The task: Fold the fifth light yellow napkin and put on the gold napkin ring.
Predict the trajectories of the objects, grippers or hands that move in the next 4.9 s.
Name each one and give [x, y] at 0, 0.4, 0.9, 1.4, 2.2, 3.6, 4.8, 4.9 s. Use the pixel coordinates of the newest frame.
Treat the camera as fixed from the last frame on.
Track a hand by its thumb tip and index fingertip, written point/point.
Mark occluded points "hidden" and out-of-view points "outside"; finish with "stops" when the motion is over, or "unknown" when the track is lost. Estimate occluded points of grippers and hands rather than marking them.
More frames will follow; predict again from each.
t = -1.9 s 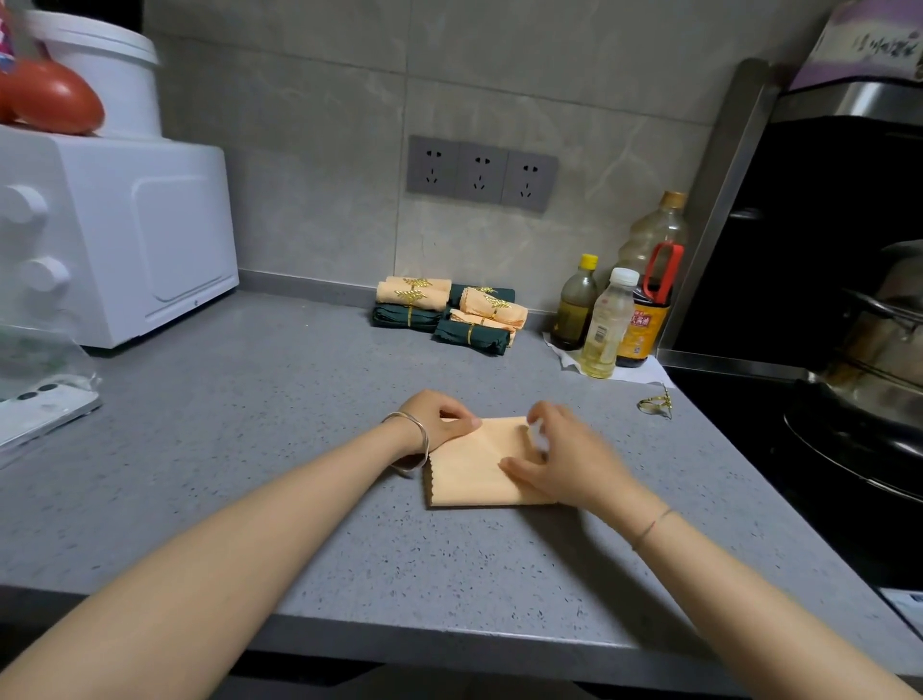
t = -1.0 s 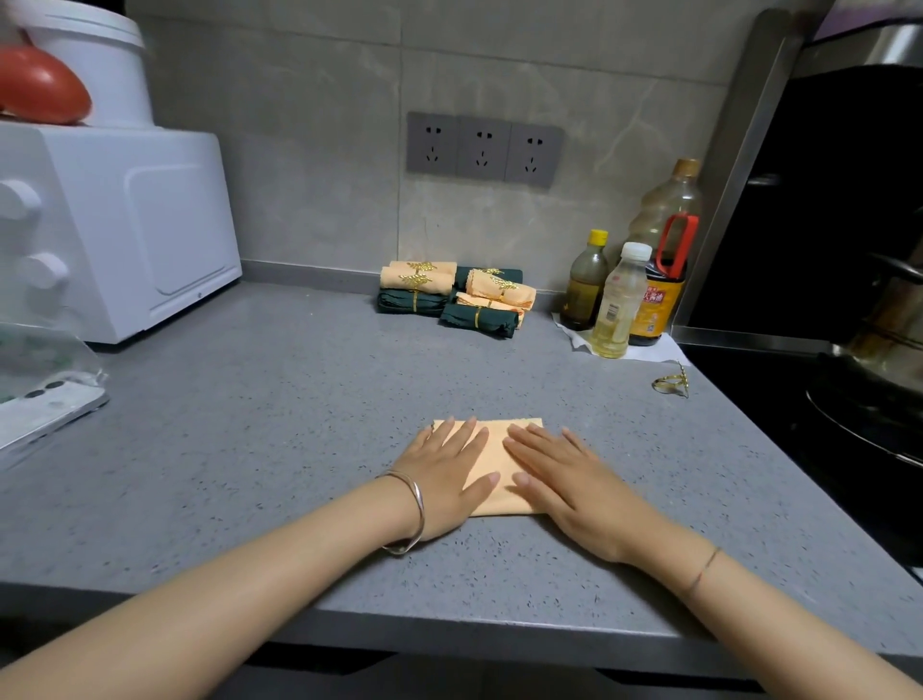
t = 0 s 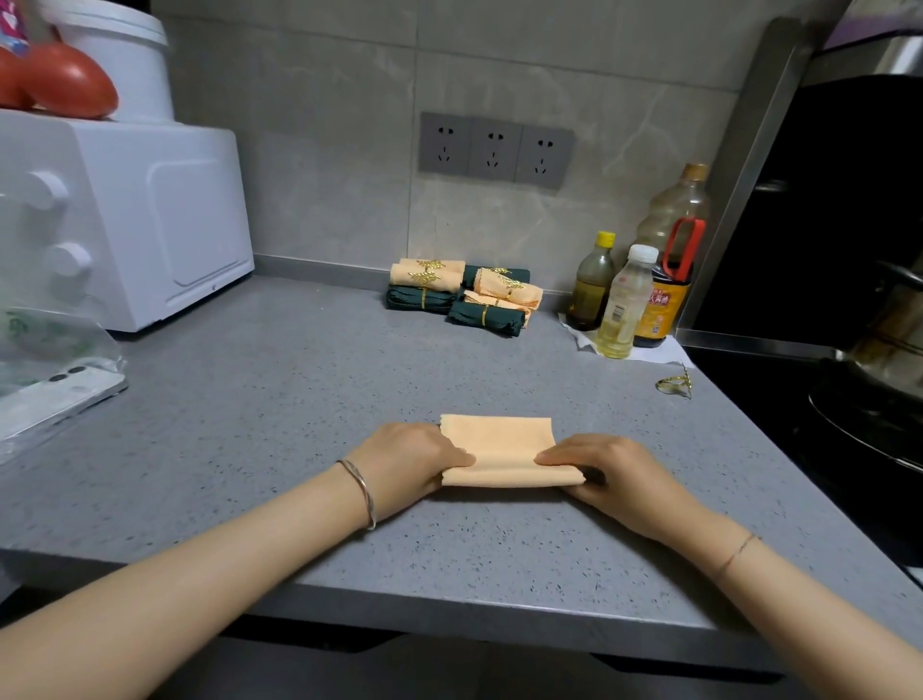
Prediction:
light yellow napkin: [505, 453] [503, 434] [502, 435] [494, 442] [510, 448] [515, 439] [539, 407] [550, 401]
left hand: [456, 456]/[488, 445] [463, 441]/[439, 450] [490, 408]/[488, 412] [491, 419]/[493, 414] [501, 465]/[515, 433] [515, 444]/[530, 417] [557, 410]/[551, 391] [568, 403]/[560, 387]
right hand: [558, 486]/[535, 462] [543, 445]/[548, 451] [539, 441]/[556, 431] [517, 437]/[505, 409] [531, 468]/[519, 446] [536, 425]/[548, 428] [564, 404]/[554, 396] [595, 381]/[593, 367]

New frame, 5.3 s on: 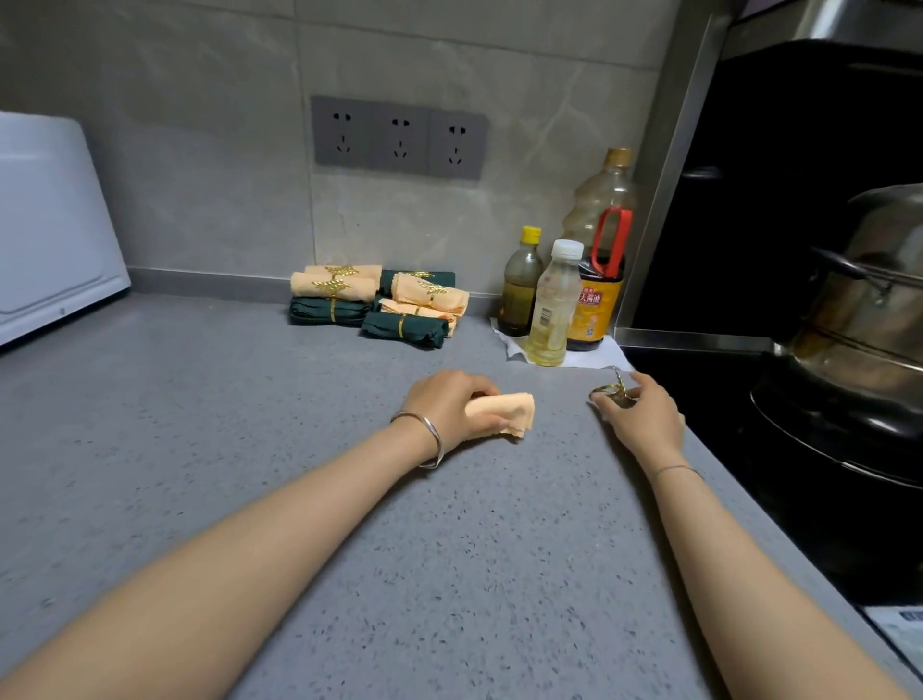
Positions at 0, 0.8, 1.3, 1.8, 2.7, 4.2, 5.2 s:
light yellow napkin: [490, 414] [437, 387] [425, 409] [404, 420] [423, 427] [444, 420] [437, 404]
gold leaf napkin ring: [614, 393] [483, 386] [472, 392] [460, 388] [460, 417] [448, 413] [440, 398]
left hand: [509, 417]/[502, 394] [455, 393]/[451, 381] [457, 410]/[451, 396] [445, 411]/[445, 412] [464, 437]/[466, 389] [426, 436]/[424, 408] [410, 418]/[405, 387]
right hand: [593, 391]/[633, 372] [460, 413]/[473, 386] [460, 415]/[466, 385] [461, 410]/[451, 382] [467, 429]/[463, 408] [462, 417]/[471, 385] [482, 417]/[494, 394]

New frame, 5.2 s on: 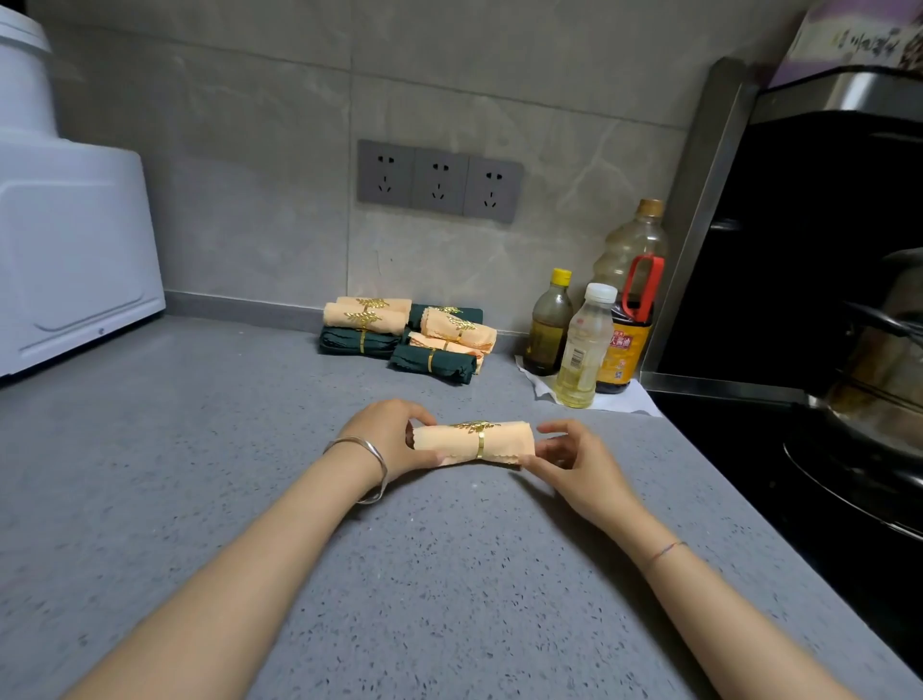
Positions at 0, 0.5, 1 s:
light yellow napkin: [473, 442] [355, 342] [359, 348]
gold leaf napkin ring: [479, 436] [358, 336] [359, 344]
left hand: [446, 455]/[440, 423] [316, 354]/[321, 330] [339, 357]/[328, 339]
right hand: [519, 458]/[531, 434] [390, 372]/[401, 338] [386, 374]/[393, 343]

